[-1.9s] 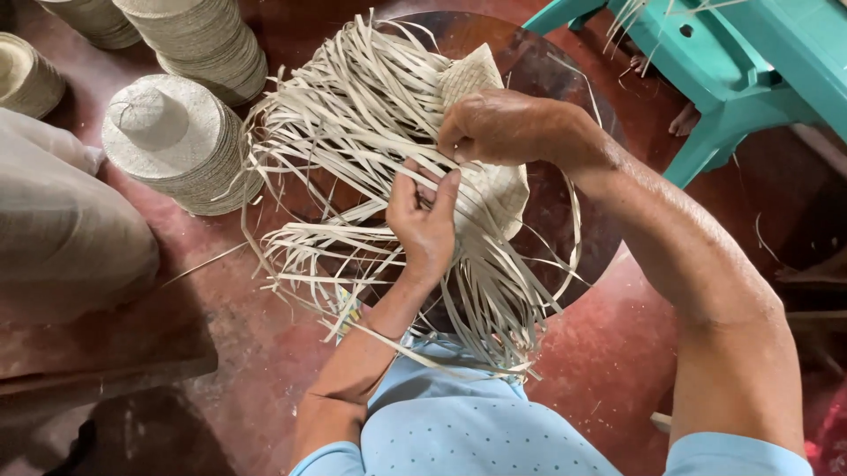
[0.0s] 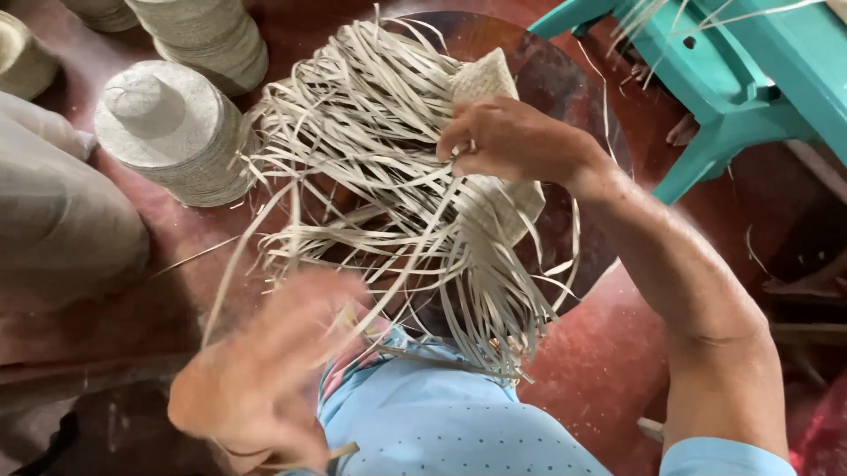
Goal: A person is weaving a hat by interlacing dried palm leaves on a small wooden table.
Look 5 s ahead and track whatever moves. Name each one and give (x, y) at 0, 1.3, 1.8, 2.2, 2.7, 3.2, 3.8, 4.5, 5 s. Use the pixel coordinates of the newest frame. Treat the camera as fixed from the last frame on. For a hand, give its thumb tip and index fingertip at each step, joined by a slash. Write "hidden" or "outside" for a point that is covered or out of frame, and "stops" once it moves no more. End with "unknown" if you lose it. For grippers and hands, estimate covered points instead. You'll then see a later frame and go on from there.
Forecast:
left hand: (329, 431)/(355, 320) (451, 205)/(454, 209) (457, 201)/(453, 188) (448, 208)/(452, 212) (466, 196)/(467, 195) (461, 196)/(464, 199) (467, 199)/(470, 204) (474, 203)/(470, 199) (459, 196)/(461, 217)
right hand: (450, 164)/(442, 171) (430, 180)/(436, 188) (429, 177)/(433, 184) (445, 190)/(459, 198) (478, 220)/(485, 222) (482, 215)/(497, 203) (485, 210)/(504, 208) (486, 190)/(486, 215) (454, 170)/(486, 186)

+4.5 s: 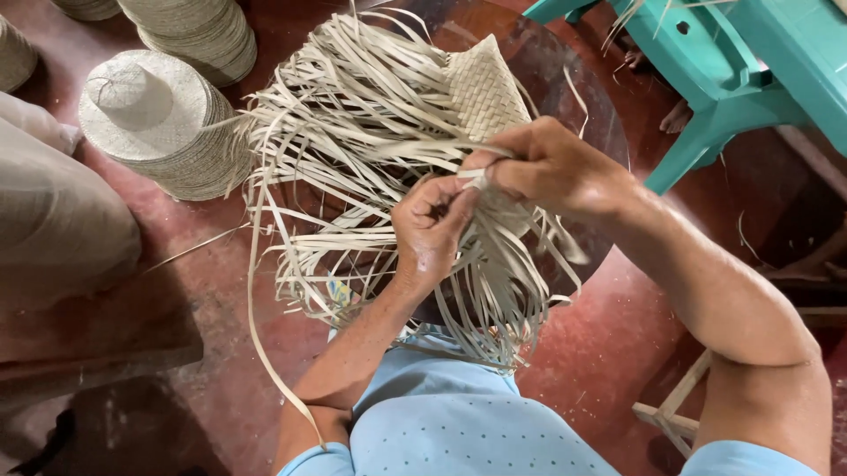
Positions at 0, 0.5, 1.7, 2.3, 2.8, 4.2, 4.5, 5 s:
left hand: (473, 191)/(469, 186) (458, 184)/(459, 205) (465, 181)/(464, 207) (467, 188)/(463, 198) (457, 179)/(443, 213) (474, 175)/(476, 177) (470, 175)/(473, 173) (473, 179)/(470, 190)
right hand: (485, 176)/(485, 202) (452, 157)/(485, 173) (494, 188)/(515, 184) (492, 179)/(476, 182) (457, 158)/(480, 172) (495, 175)/(502, 172) (494, 177)/(517, 197) (431, 156)/(462, 181)

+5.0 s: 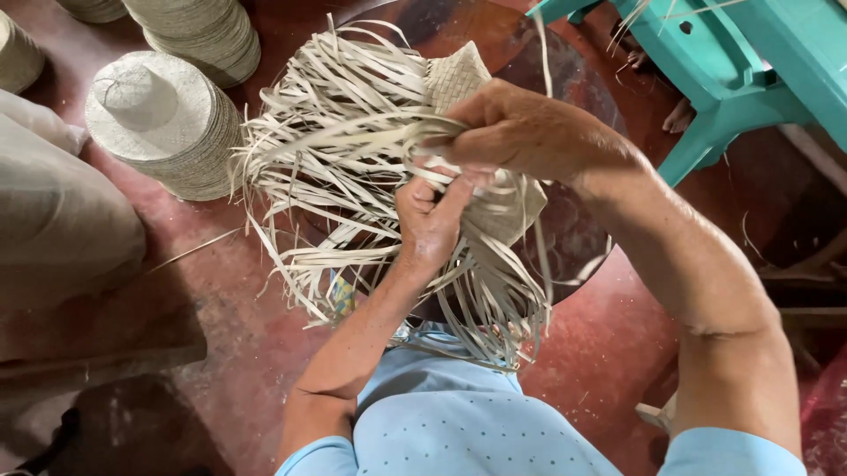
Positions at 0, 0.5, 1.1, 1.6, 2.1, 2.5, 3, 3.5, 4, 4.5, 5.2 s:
partly woven palm-leaf hat with loose strips: (417, 165) (410, 165) (422, 163) (430, 161) (420, 161) (421, 167) (410, 170) (407, 169) (404, 168) (405, 170) (405, 181)
left hand: (476, 176)/(473, 187) (454, 179)/(438, 217) (447, 156)/(459, 182) (457, 170)/(454, 190) (439, 170)/(442, 172) (299, 129)/(298, 149) (411, 189)/(420, 200) (459, 182)/(424, 204) (445, 182)/(445, 216) (427, 191)/(444, 208) (387, 228)/(365, 220)
right hand: (435, 152)/(466, 178) (443, 151)/(476, 138) (494, 198)/(525, 194) (482, 269)/(489, 269) (523, 221)/(548, 210) (545, 216)/(554, 220) (541, 216)/(548, 222) (469, 165)/(459, 180) (443, 173)/(432, 170) (395, 262)/(392, 266) (407, 100)/(419, 91)

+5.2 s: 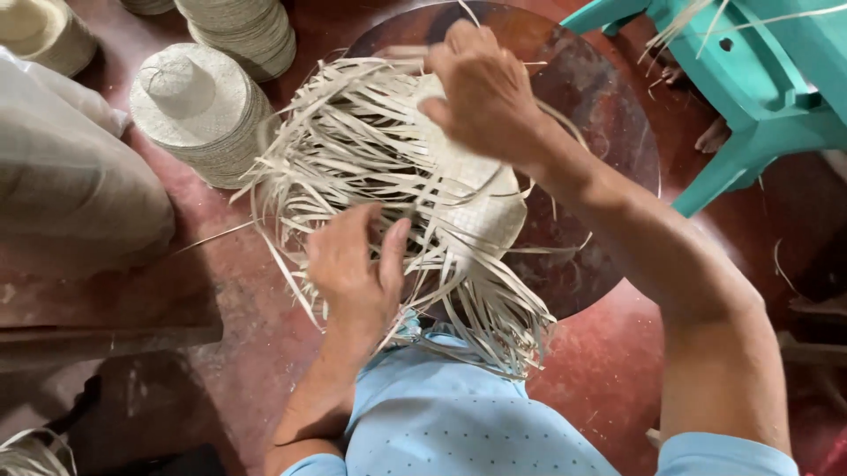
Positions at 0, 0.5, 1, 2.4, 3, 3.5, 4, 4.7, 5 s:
partly woven palm-leaf hat with loose strips: (426, 178) (443, 175) (476, 180) (466, 123) (460, 148) (453, 152) (451, 154) (457, 151) (455, 146)
left hand: (406, 222)/(384, 213) (367, 224)/(371, 224) (310, 138)/(341, 163) (454, 174)/(453, 186) (458, 213)/(456, 211) (463, 209)/(467, 201) (464, 207)/(468, 202) (450, 190)/(459, 198) (456, 184)/(462, 181)
right hand: (434, 99)/(446, 91) (499, 88)/(492, 76) (547, 132)/(540, 98) (495, 211)/(513, 184) (493, 224)/(501, 204) (486, 199)/(486, 193) (440, 179)/(458, 186) (435, 174)/(440, 173) (454, 202)/(464, 211)

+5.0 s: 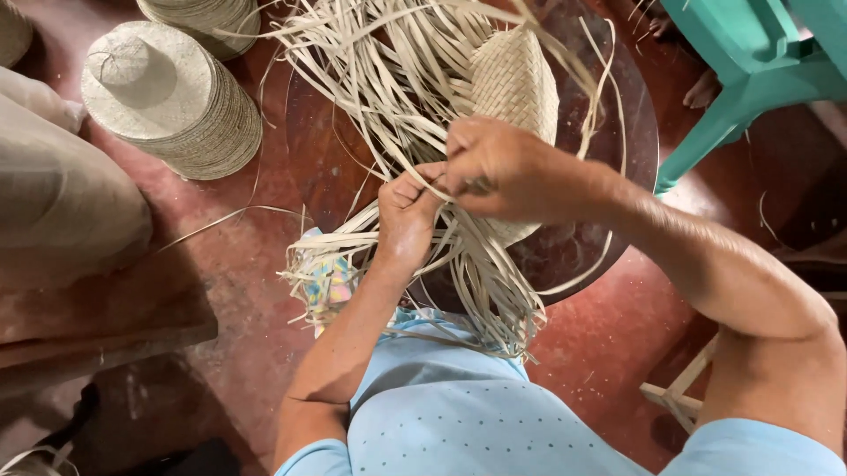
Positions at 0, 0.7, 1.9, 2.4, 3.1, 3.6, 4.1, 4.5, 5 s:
left hand: (456, 175)/(462, 172) (466, 177)/(471, 184) (475, 180)/(479, 177) (470, 170)/(476, 192) (458, 162)/(459, 186) (471, 167)/(469, 189) (470, 161)/(469, 187) (479, 170)/(483, 181) (489, 173)/(488, 175)
right hand: (456, 195)/(467, 205) (502, 199)/(513, 188) (496, 189)/(504, 210) (466, 145)/(498, 156) (496, 163)/(512, 172) (479, 158)/(494, 160) (486, 196)/(494, 198) (515, 184)/(521, 173) (502, 186)/(525, 207)

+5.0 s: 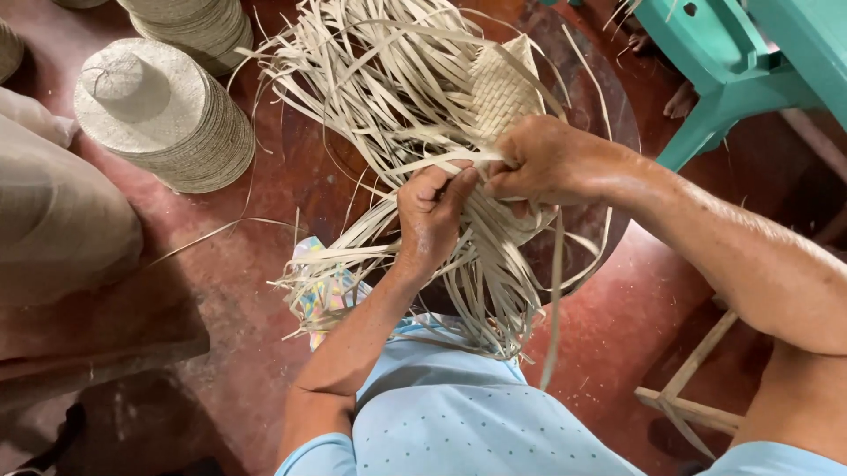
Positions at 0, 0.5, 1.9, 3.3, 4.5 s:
left hand: (479, 173)/(479, 176) (470, 173)/(474, 194) (472, 166)/(476, 188) (478, 165)/(484, 178) (446, 160)/(455, 171)
right hand: (492, 185)/(515, 204) (510, 193)/(521, 206) (487, 181)/(514, 183) (507, 188)/(515, 201) (453, 133)/(474, 135)

